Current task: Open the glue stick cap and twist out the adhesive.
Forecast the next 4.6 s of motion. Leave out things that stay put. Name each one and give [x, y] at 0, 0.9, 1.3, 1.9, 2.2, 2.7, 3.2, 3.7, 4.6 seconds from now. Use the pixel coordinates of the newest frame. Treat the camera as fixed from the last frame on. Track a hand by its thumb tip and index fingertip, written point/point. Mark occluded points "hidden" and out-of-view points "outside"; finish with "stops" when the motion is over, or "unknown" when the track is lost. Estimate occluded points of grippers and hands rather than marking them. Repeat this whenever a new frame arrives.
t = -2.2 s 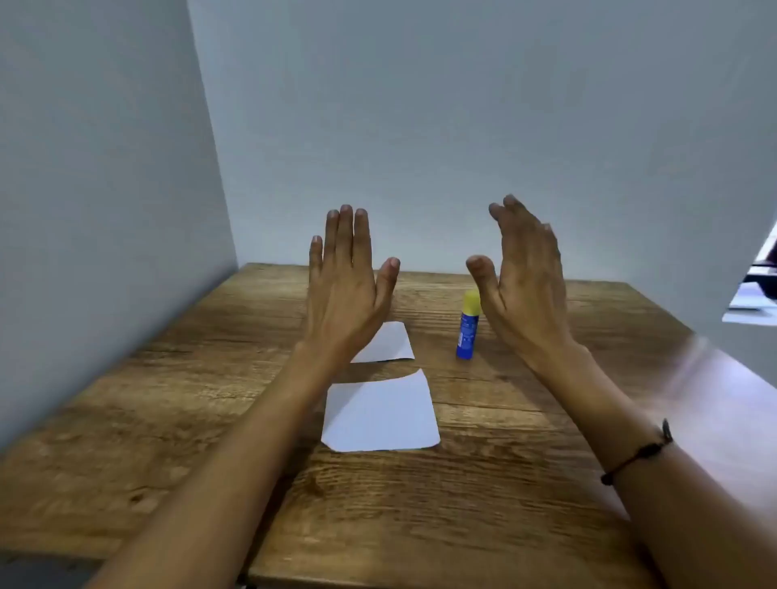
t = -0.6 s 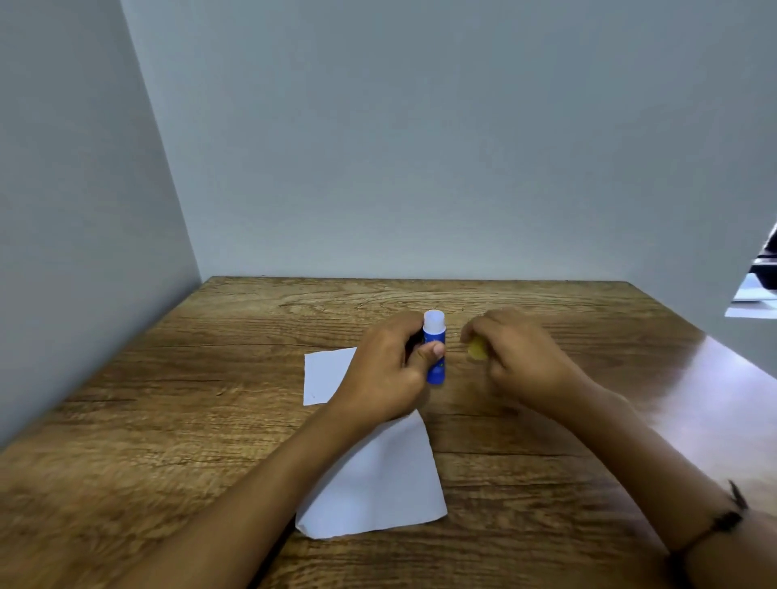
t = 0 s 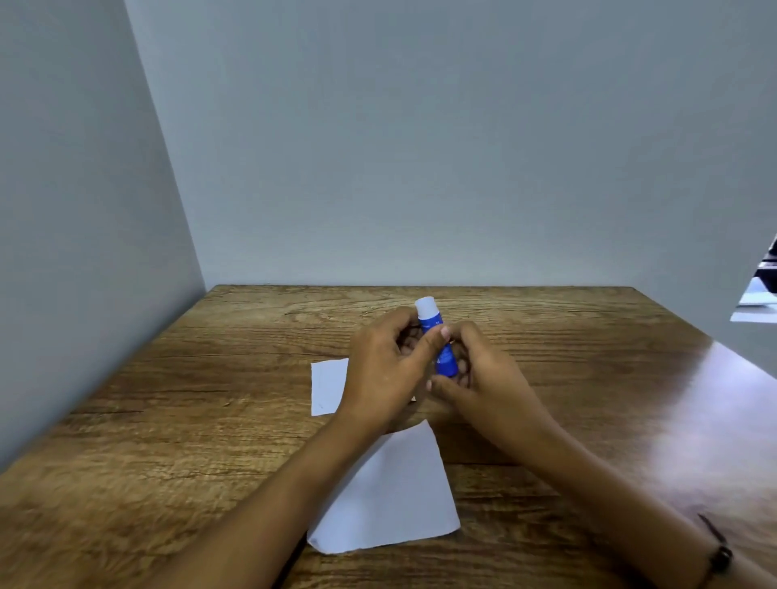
blue glue stick: [437, 338] [429, 329] [424, 330] stops
left hand: [446, 325]/[436, 335] [435, 318]/[430, 331] [426, 317]/[426, 330] stops
right hand: [422, 375]/[426, 341] [438, 354]/[428, 355] [435, 355]/[422, 362] [440, 348]/[410, 370] [431, 363]/[420, 361] [433, 353]/[410, 362] [436, 347]/[408, 366] [428, 353]/[410, 360] [428, 360]/[416, 356]

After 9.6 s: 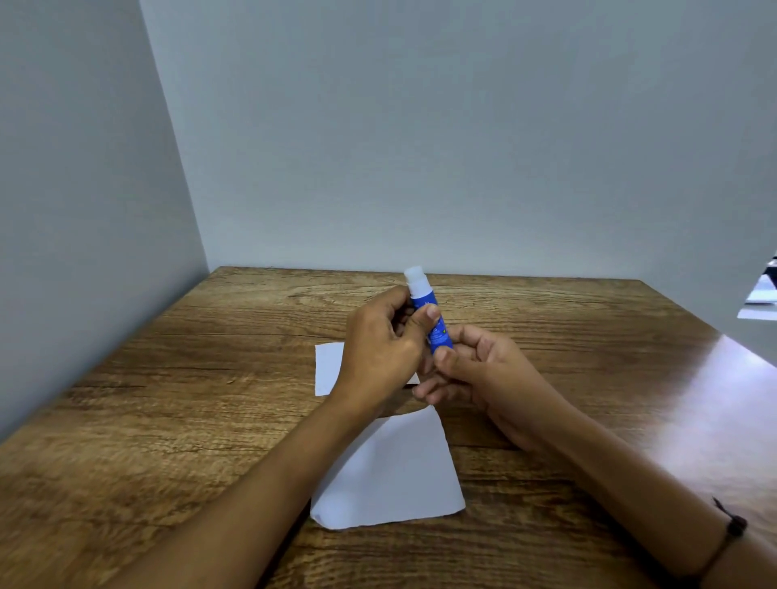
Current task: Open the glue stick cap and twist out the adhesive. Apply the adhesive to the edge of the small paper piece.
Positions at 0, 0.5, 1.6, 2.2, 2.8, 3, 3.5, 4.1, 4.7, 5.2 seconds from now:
blue glue stick: [430, 312] [434, 311] [439, 315] [463, 334] [458, 333] [457, 334] [456, 333] [455, 314] [458, 298] [437, 305]
small white paper piece: [329, 367] [329, 367] [329, 367] [329, 367] [329, 367] [329, 367] [329, 367] [403, 365] [435, 372] [433, 371]
left hand: [433, 305]/[436, 314] [439, 304]/[441, 309] [452, 311]/[440, 321] [444, 316]/[450, 295] [454, 324]/[455, 307] [451, 326]/[454, 312] [450, 326]/[454, 310] [389, 361]/[391, 348] [437, 374]/[427, 353] [431, 371]/[412, 362]
right hand: [429, 351]/[419, 348] [429, 350]/[426, 339] [425, 356]/[427, 348] [448, 364]/[446, 343] [446, 364]/[441, 348] [441, 359]/[439, 350] [440, 354]/[439, 348] [462, 331]/[457, 304] [452, 283]/[458, 277] [425, 304]/[434, 287]

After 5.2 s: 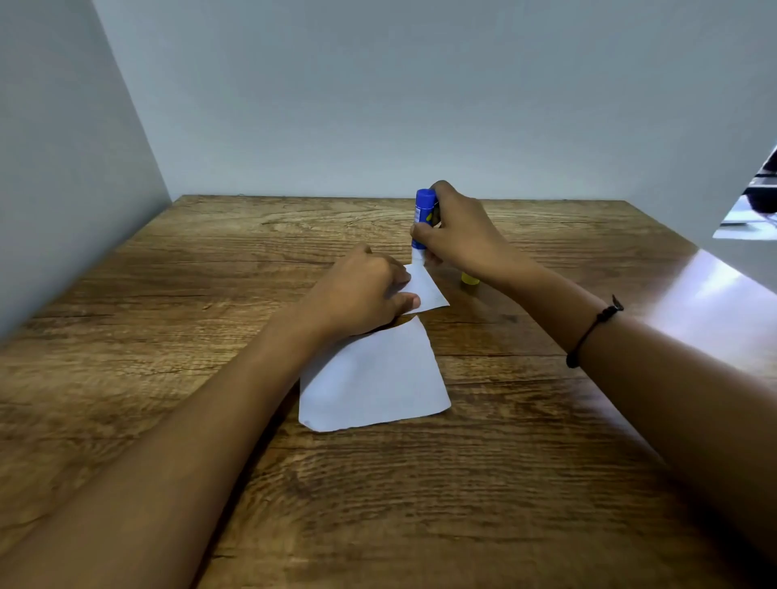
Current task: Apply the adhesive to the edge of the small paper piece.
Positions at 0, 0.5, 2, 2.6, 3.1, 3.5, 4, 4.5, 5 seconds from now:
blue glue stick: [424, 226] [432, 238] [436, 222] [431, 229] [435, 256] [440, 283] [486, 246] [458, 222] [430, 230]
small white paper piece: [421, 290] [424, 292] [414, 294] [412, 293] [413, 295] [414, 293] [423, 309] [439, 302] [439, 301]
left hand: [419, 293]/[399, 286] [421, 295]/[399, 291] [417, 289]/[401, 276] [416, 299]/[404, 272] [413, 298]/[403, 276] [421, 297]/[405, 278] [399, 294]/[428, 277] [428, 276]/[399, 270] [430, 298]/[414, 286]
right hand: [411, 224]/[421, 207] [421, 237]/[429, 219] [421, 219]/[436, 199] [414, 225]/[431, 206] [422, 251]/[432, 232] [427, 280]/[434, 258] [469, 238]/[489, 226] [441, 217]/[457, 197] [413, 226]/[428, 207]

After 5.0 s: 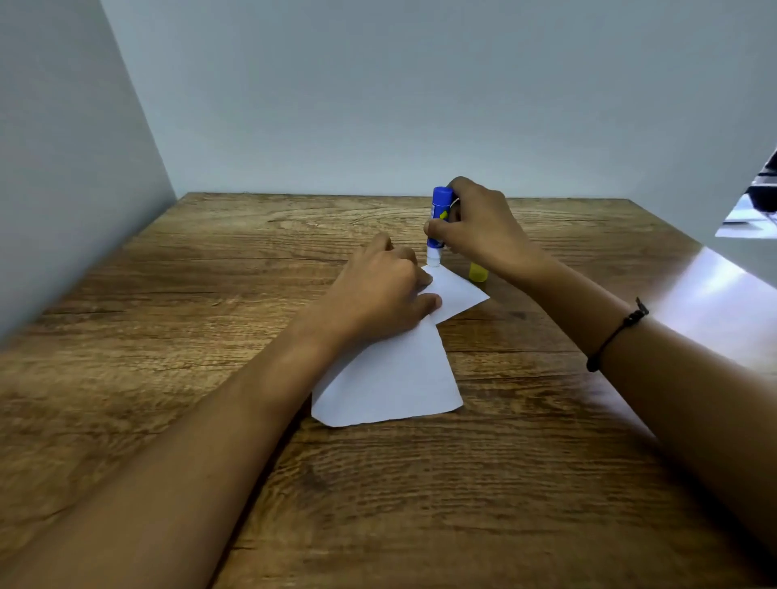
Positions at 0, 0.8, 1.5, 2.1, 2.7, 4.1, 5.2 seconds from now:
blue glue stick: [438, 225] [476, 246] [497, 253] [496, 221] [436, 206] [475, 261] [533, 263]
small white paper piece: [449, 293] [450, 289] [447, 288] [441, 280] [433, 285] [429, 284] [438, 279]
left hand: [439, 291]/[423, 280] [441, 289]/[423, 281] [441, 288]/[421, 282] [416, 280]/[422, 274] [431, 285]/[406, 279] [428, 288]/[400, 285] [439, 289]/[429, 269]
right hand: [422, 220]/[437, 203] [459, 246]/[470, 226] [479, 249]/[487, 233] [483, 212]/[495, 198] [423, 204]/[436, 187] [457, 261]/[467, 244] [515, 272]/[515, 260]

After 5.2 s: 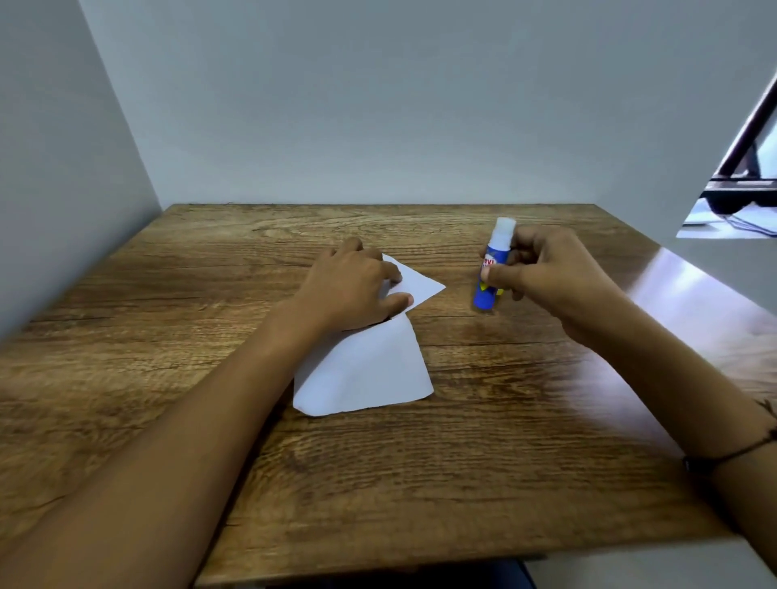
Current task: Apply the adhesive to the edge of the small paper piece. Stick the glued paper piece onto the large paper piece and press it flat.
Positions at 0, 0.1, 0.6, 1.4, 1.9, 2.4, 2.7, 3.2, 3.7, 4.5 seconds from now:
blue glue stick: [494, 264] [490, 273] [487, 279] stops
small white paper piece: [412, 283] [414, 285] [412, 291] [388, 299] [379, 298] [375, 354] [365, 407] [372, 412] stops
large white paper piece: [364, 367] [364, 367] [364, 367] [364, 367] [355, 362] [479, 331] [438, 335] [374, 341] [377, 347] [378, 358]
left hand: [411, 292]/[403, 273] [415, 293]/[398, 274] [418, 287]/[380, 286] [361, 295]/[363, 298] [360, 302]/[362, 299] [348, 349]/[353, 336] [332, 354]/[349, 341] [280, 380]/[308, 350] [286, 381]/[309, 345] [294, 375]/[317, 349]
right hand: [480, 273]/[480, 262] [473, 283]/[478, 272] [468, 289]/[473, 272] [408, 352]/[380, 347] [375, 348]/[407, 347] [513, 292]/[520, 321] [470, 302]/[486, 337] [402, 309]/[405, 338] [401, 327]/[393, 340] [400, 336]/[394, 351]

